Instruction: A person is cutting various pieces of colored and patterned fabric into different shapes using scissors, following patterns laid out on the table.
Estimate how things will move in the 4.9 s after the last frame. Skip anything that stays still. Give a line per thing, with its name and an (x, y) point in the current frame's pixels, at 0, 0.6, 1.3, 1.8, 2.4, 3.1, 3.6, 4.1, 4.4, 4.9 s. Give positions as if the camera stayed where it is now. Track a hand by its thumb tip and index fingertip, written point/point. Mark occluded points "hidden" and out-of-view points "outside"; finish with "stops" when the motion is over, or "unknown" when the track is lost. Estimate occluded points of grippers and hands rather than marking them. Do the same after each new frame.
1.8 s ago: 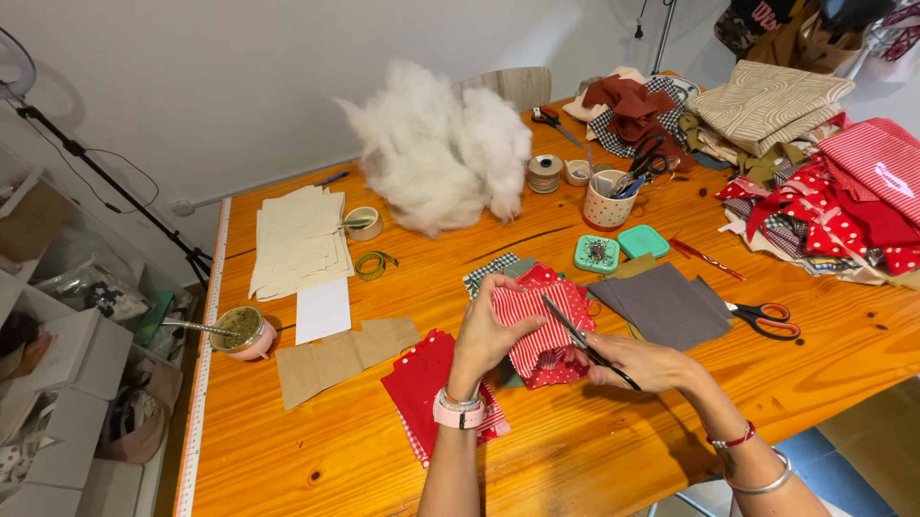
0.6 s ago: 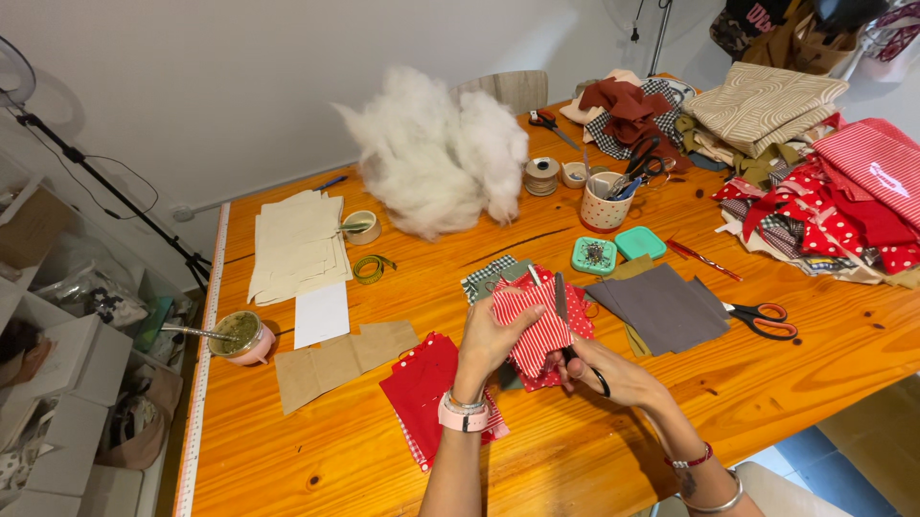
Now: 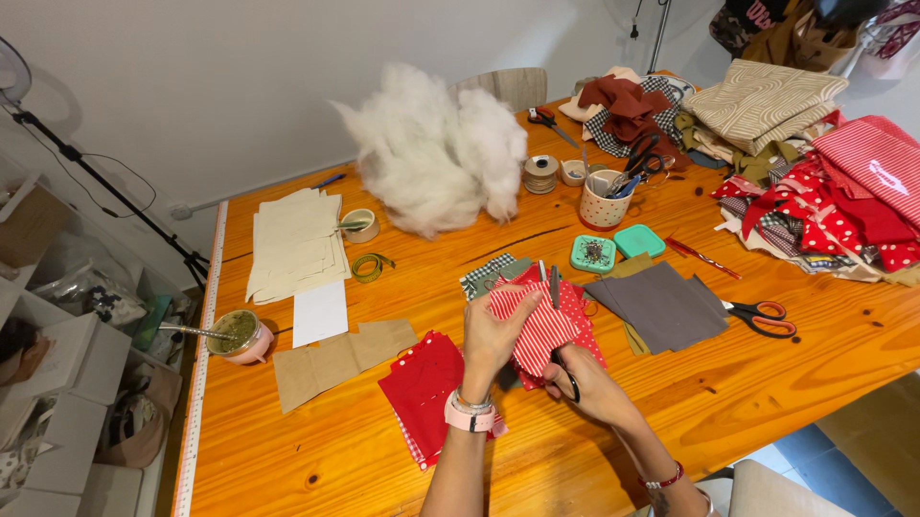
black-handled scissors: (555, 342) (574, 334) (590, 341) (596, 349) (629, 349) (576, 330) (657, 329) (561, 347) (593, 332) (602, 330)
red-and-white striped fabric star: (532, 325) (547, 336) (562, 344) (565, 353) (536, 341) (489, 329) (489, 337) (499, 356) (458, 347) (448, 310)
red-and-white striped fabric scrap: hidden hidden hidden hidden (591, 374) (659, 365) (628, 356) (667, 359) stops
left hand: (546, 291)/(539, 292) (560, 309)/(554, 306) (578, 310)/(576, 310) (585, 317)/(582, 320) (549, 312)/(552, 307) (493, 305)/(494, 305) (497, 311)/(498, 303) (499, 334)/(500, 319) (464, 312)/(477, 305) (524, 309)/(511, 295)
right hand: (545, 374)/(554, 383) (570, 368)/(566, 384) (586, 379)/(579, 387) (585, 383)/(580, 365) (599, 371)/(620, 371) (549, 362)/(570, 343) (632, 371)/(655, 352) (549, 384)/(563, 369) (590, 366)/(602, 354) (590, 364)/(605, 355)

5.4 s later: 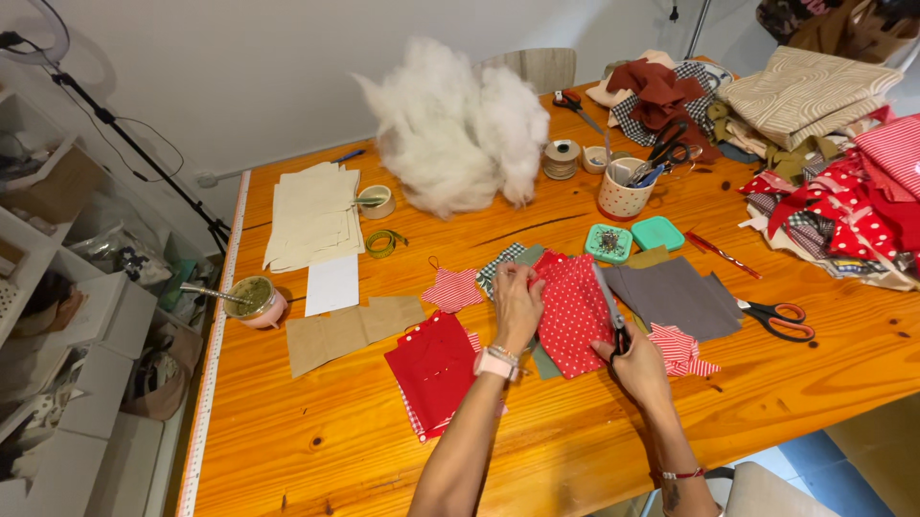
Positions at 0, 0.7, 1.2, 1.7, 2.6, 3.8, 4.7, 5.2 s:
black-handled scissors: (617, 319) (586, 270) (622, 363) (600, 378) (584, 373) (574, 357) (572, 354) (573, 350)
red fabric with small white dots: (572, 313) (558, 321) (542, 275) (538, 298) (539, 303) (519, 304) stops
left hand: (542, 281)/(535, 280) (559, 332)/(560, 291) (514, 280)/(521, 274) (514, 301)/(522, 292) (555, 310)/(538, 285) (550, 314)/(538, 290) (548, 320)/(534, 299) (552, 328)/(540, 307)
right hand: (584, 347)/(608, 346) (571, 308)/(583, 296) (623, 378)/(595, 386) (594, 396)/(590, 406) (581, 398)/(575, 401) (578, 394)/(566, 392) (568, 383)/(574, 392) (577, 386)/(546, 362)

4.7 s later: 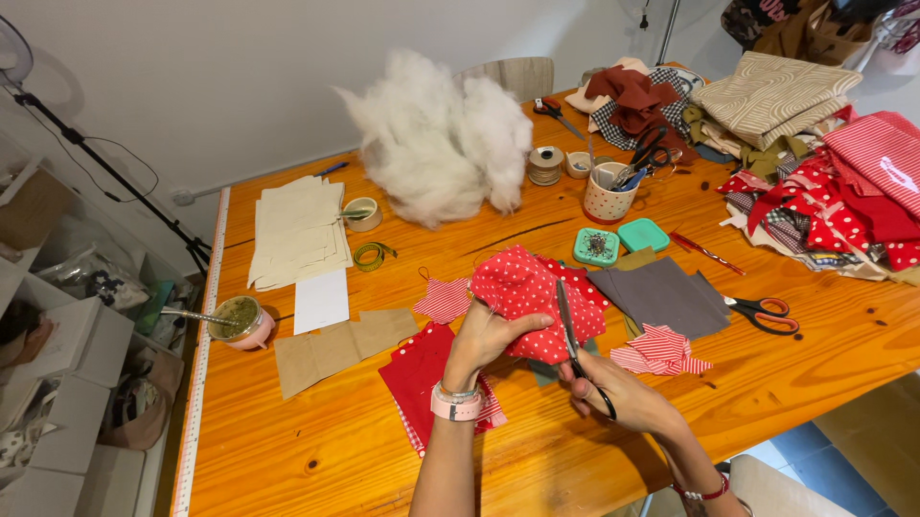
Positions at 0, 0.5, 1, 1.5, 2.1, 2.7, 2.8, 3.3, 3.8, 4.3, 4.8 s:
black-handled scissors: (572, 350) (572, 346) (574, 344) (575, 303) (577, 300) (580, 313) (581, 313) (573, 313) (570, 316) (575, 356) (585, 352)
red fabric with small white dots: (529, 300) (529, 303) (535, 299) (535, 291) (539, 288) (543, 288) (543, 288) (540, 288) (540, 291) (536, 302) (536, 317)
left hand: (548, 318)/(532, 300) (552, 326)/(539, 307) (522, 282)/(522, 284) (520, 281)/(521, 267) (521, 285)/(527, 273) (541, 293)/(529, 282) (538, 292)/(528, 281) (532, 294)/(517, 282) (529, 294)/(524, 285) (504, 271)/(507, 290) (527, 291)/(521, 305)
right hand: (571, 378)/(575, 387) (579, 381)/(546, 360) (567, 372)/(569, 379) (578, 356)/(556, 387) (564, 354)/(551, 383) (577, 338)/(548, 301) (577, 334)/(549, 296) (558, 361)/(534, 349) (568, 358)/(537, 338) (587, 385)/(566, 381) (591, 393)/(579, 373)

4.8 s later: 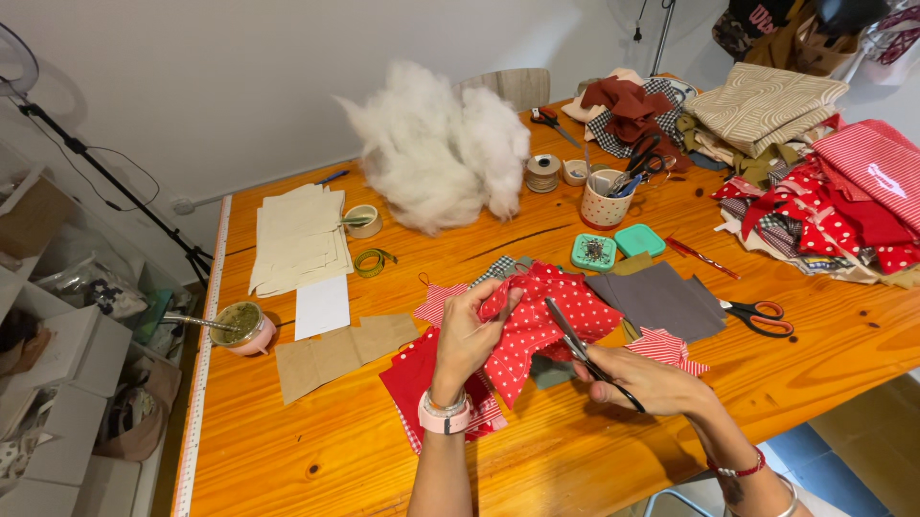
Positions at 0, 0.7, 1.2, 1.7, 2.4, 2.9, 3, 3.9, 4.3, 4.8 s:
black-handled scissors: (582, 355) (584, 357) (575, 346) (573, 344) (554, 329) (550, 329) (550, 330) (554, 338) (553, 336) (548, 345)
left hand: (525, 293)/(519, 308) (535, 326)/(514, 298) (528, 319)/(503, 289) (532, 325)/(504, 286) (533, 306)/(510, 279) (523, 286)/(521, 282) (524, 286)/(519, 277) (528, 292)/(527, 284) (507, 278)/(512, 276) (498, 276)/(503, 269)
right hand: (589, 394)/(577, 376) (599, 405)/(578, 376) (585, 402)/(583, 373) (581, 387)/(573, 362) (563, 366)/(553, 371) (539, 384)/(553, 374) (541, 384)/(548, 368) (525, 379)/(548, 342) (530, 375)/(537, 354) (529, 395)/(555, 366)

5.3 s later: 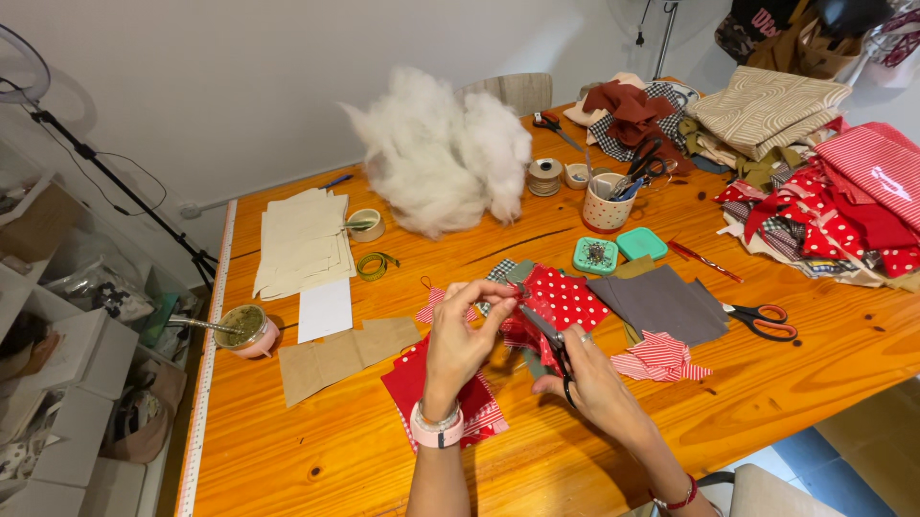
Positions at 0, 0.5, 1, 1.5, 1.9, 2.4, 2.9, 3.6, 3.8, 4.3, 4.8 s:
black-handled scissors: (556, 342) (560, 339) (560, 338) (558, 339) (559, 350) (565, 339) (569, 339) (569, 344) (568, 342) (566, 335) (603, 289)
red fabric with small white dots: (525, 329) (526, 336) (526, 336) (527, 338) (528, 343) (529, 333) (534, 345) (530, 345) (531, 346) (534, 346) (538, 345)
left hand: (514, 302)/(512, 300) (510, 300)/(511, 290) (507, 301)/(509, 303) (497, 295)/(498, 295) (484, 291)/(484, 292) (487, 287)/(522, 284) (534, 301)/(526, 300) (532, 308)/(522, 300) (537, 309)/(527, 301) (542, 312)/(531, 303) (551, 332)/(522, 274)
right hand: (528, 384)/(551, 360) (530, 385)/(563, 364) (534, 382)/(568, 352) (532, 387)/(563, 358) (548, 393)/(543, 380) (570, 386)/(551, 380) (564, 389)/(546, 346) (562, 397)/(546, 341) (562, 401)/(548, 343) (558, 392)/(545, 337) (551, 319)/(574, 300)

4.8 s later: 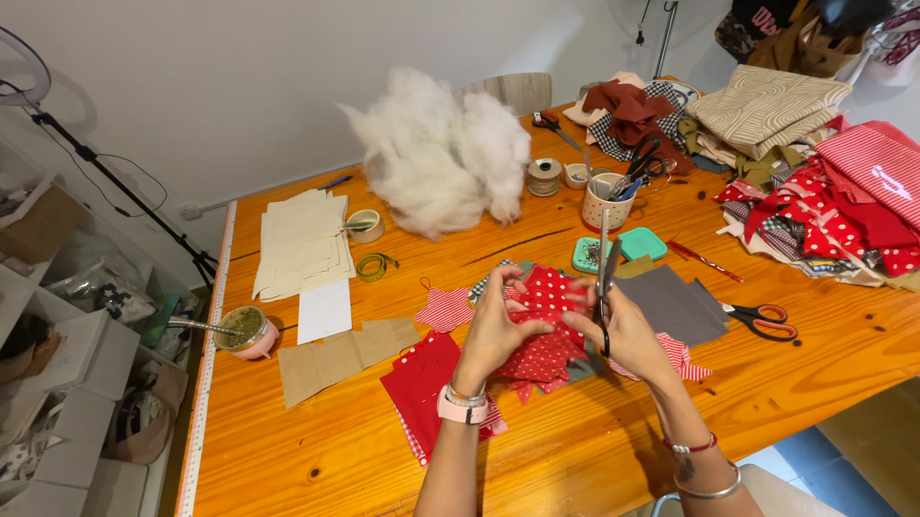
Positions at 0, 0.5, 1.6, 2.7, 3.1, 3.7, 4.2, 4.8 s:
black-handled scissors: (602, 289) (584, 288) (594, 291) (613, 292) (596, 320) (576, 344) (580, 327) (581, 333)
red fabric with small white dots: (538, 345) (541, 345) (553, 348) (518, 294) (525, 290) (529, 282) stops
left hand: (550, 331)/(521, 274) (557, 342)/(539, 283) (566, 316)/(560, 300) (546, 281)/(537, 269) (553, 282)/(558, 290) (564, 289)/(558, 306) (561, 290)/(561, 287) (554, 289)/(549, 286)
right hand: (550, 319)/(573, 300) (545, 336)/(570, 313) (571, 333)/(591, 321) (563, 313)/(595, 311) (555, 341)/(582, 340) (566, 361)/(558, 365) (565, 349)/(573, 358) (564, 369)/(581, 366)

